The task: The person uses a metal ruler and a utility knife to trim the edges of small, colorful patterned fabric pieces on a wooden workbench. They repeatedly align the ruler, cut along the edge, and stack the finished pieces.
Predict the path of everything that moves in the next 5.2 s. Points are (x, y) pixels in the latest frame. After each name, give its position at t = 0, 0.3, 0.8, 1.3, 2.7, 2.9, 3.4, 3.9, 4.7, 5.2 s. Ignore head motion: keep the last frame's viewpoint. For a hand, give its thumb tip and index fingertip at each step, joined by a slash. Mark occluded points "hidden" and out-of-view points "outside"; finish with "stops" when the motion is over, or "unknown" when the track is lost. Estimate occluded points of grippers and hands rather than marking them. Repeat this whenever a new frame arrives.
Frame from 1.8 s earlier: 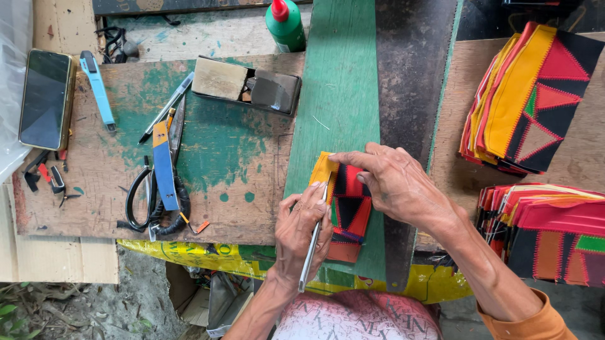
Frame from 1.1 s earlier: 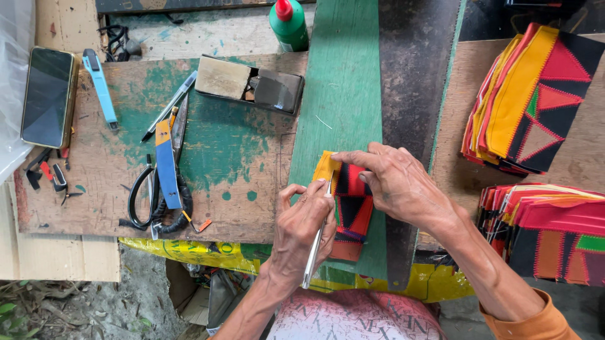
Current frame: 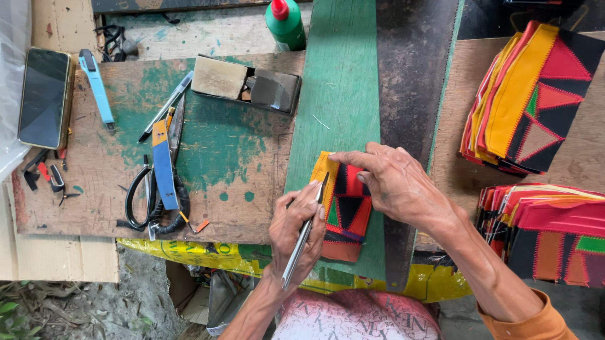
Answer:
slim silver utility knife: (302, 238) (305, 237) (310, 240) (315, 239) (308, 237) (308, 238) (317, 240) (316, 238) (311, 245) (319, 199)
yellow-edged patchwork piece with red stripes: (338, 208) (338, 207) (338, 208) (340, 208) (340, 206) (341, 207) (342, 207) (342, 208) (343, 205) (357, 217)
left hand: (319, 212)/(316, 208) (324, 209)/(319, 203) (326, 210)/(322, 206) (330, 211)/(327, 206) (326, 209)/(321, 203) (326, 207)/(321, 202) (330, 210)/(328, 205) (330, 212)/(328, 208) (333, 213)/(327, 211) (330, 200)/(321, 171)
right hand: (364, 178)/(335, 156) (364, 178)/(336, 156) (363, 178)/(335, 156) (365, 177)/(334, 156) (367, 176)/(335, 155) (365, 176)/(335, 155) (365, 177)/(335, 155) (366, 178)/(336, 156) (371, 176)/(338, 154) (376, 187)/(360, 166)

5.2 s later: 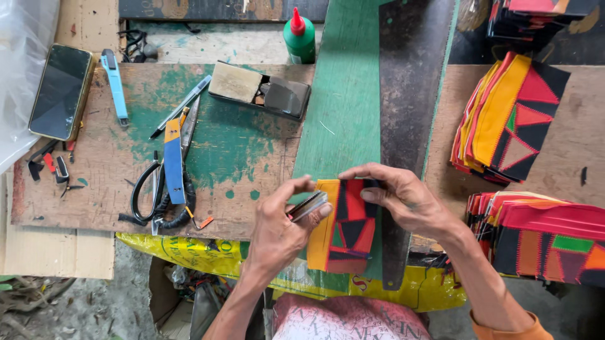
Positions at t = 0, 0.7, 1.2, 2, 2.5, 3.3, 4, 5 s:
slim silver utility knife: (308, 207) (307, 192) (270, 196) (280, 187) (268, 195) (245, 204) (246, 196) (294, 246)
yellow-edged patchwork piece with red stripes: (342, 226) (359, 229) (537, 222) (553, 219) (544, 221) stops
yellow-edged patchwork piece with red triangles: (522, 118) (522, 118) (522, 118) (522, 118) (496, 108) (314, 172) (300, 163) (300, 163)
dark metal saw blade ruler: (408, 118) (408, 118) (408, 118) (408, 118) (408, 118) (408, 118) (408, 118) (315, 145)
left hand: (318, 208)/(309, 181) (342, 206)/(343, 194) (294, 196)/(298, 193) (298, 191)/(304, 190) (283, 198)/(291, 195) (263, 204)/(272, 200) (267, 202)/(260, 189) (308, 252)/(308, 254)
right hand: (358, 195)/(343, 177) (375, 217)/(379, 179) outside (581, 238)/outside (482, 103)/(509, 39) (334, 205)/(343, 188) (356, 228)/(359, 210) (326, 267)/(328, 264)

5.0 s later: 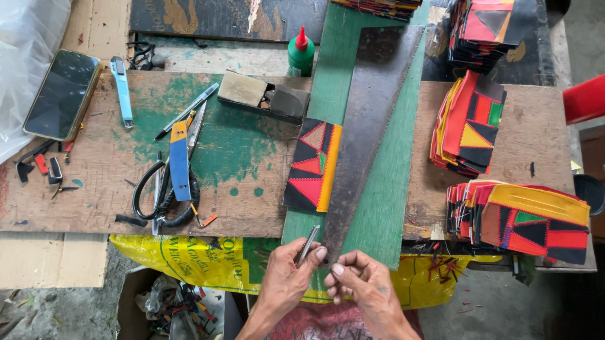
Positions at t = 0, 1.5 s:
slim silver utility knife: (308, 245) (299, 254)
right hand: (338, 267)/(337, 267) (349, 170)/(349, 141)

